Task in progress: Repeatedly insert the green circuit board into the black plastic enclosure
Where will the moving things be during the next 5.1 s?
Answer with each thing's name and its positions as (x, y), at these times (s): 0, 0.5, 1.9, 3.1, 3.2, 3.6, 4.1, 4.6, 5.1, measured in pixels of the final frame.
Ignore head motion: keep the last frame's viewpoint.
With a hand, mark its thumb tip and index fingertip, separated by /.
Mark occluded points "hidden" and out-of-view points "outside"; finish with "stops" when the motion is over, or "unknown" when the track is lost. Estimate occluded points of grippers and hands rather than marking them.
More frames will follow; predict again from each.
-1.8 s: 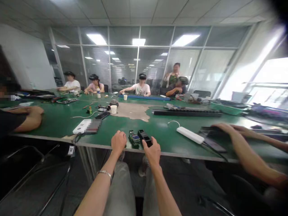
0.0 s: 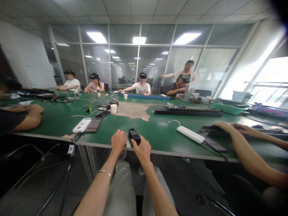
black plastic enclosure: (135, 136) (134, 136) (146, 137) (139, 132) (137, 132) (135, 133) (134, 136) (134, 136) (139, 129)
right hand: (134, 140)/(139, 137) (132, 140)/(138, 139) (144, 140)/(151, 137) (138, 133)/(141, 133) (137, 134)/(140, 133) (133, 135)/(137, 135) (131, 140)/(139, 134) (132, 140)/(137, 137) (138, 133)/(142, 130)

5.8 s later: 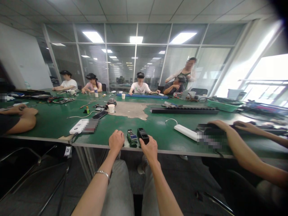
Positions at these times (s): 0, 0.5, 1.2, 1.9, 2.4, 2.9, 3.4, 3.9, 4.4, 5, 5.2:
black plastic enclosure: (143, 136) (143, 136) (140, 131) (132, 132) (132, 137) (132, 136) (131, 134) (143, 130) (143, 135) stops
right hand: (142, 139)/(145, 136) (140, 140)/(149, 135) (140, 135)/(142, 134) (131, 135)/(135, 134) (131, 141)/(136, 137) (130, 140)/(136, 138) (130, 137)/(134, 137) (142, 133)/(147, 132) (143, 138)/(148, 136) (143, 139)/(150, 135) (142, 137)/(148, 135)

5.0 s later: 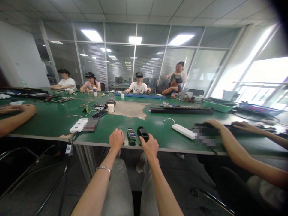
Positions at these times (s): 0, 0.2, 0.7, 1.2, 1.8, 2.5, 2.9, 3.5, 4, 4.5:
black plastic enclosure: (143, 134) (143, 133) (134, 129) (132, 134) (132, 134) (143, 130) (142, 134) (142, 133) (134, 129) (132, 134)
right hand: (142, 137)/(149, 134) (142, 135)/(147, 134) (132, 131)/(137, 131) (130, 137)/(136, 135) (130, 137)/(136, 137) (142, 133)/(147, 132) (141, 138)/(148, 135) (141, 136)/(146, 135) (133, 131)/(138, 131) (131, 138)/(136, 136)

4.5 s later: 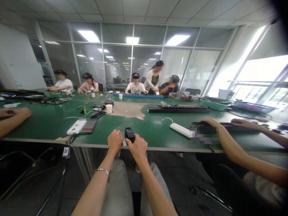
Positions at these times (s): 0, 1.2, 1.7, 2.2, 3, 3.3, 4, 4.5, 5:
black plastic enclosure: (130, 134) (139, 129) (140, 134) (134, 129) (130, 136) (130, 135) (137, 127) (142, 136) (142, 135)
left hand: (121, 133)/(120, 135) (121, 133)/(120, 135) (121, 133)/(120, 135) (121, 132)/(120, 135) (119, 132)/(119, 134) (119, 132)/(119, 135) (120, 132)/(120, 135) (121, 131)/(122, 134) (131, 141)/(125, 138)
right hand: (129, 139)/(134, 137) (138, 132)/(142, 130) (139, 137)/(148, 132) (135, 132)/(139, 131) (128, 140)/(133, 134) (128, 139)/(133, 135) (138, 131)/(142, 127) (141, 139)/(147, 134) (143, 138)/(147, 134)

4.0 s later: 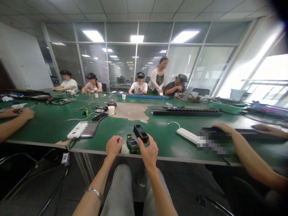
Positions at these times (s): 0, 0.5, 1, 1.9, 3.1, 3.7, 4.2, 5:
black plastic enclosure: (141, 133) (146, 143) (146, 142) (133, 137) (138, 132) (147, 139) (146, 139) (137, 133)
left hand: (121, 138)/(122, 140) (123, 136)/(124, 140) (134, 148)/(127, 144) (124, 139)/(126, 141) (123, 132)/(124, 135) stops
right hand: (141, 138)/(145, 134) (145, 147)/(152, 141) (146, 146)/(152, 140) (133, 141)/(138, 136) (139, 137)/(144, 132) (146, 142)/(151, 138) (146, 143)/(154, 137) (138, 137)/(142, 133)

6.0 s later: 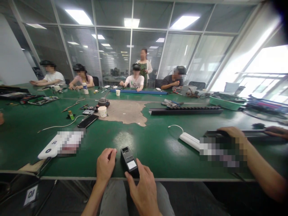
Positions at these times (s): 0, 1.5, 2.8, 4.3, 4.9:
black plastic enclosure: (130, 161) (146, 158) (128, 158) (141, 154) (141, 154)
right hand: (129, 172)/(136, 160) (143, 165)/(154, 154) (126, 170)/(135, 157) (141, 161)/(146, 152) (137, 163)/(149, 150)

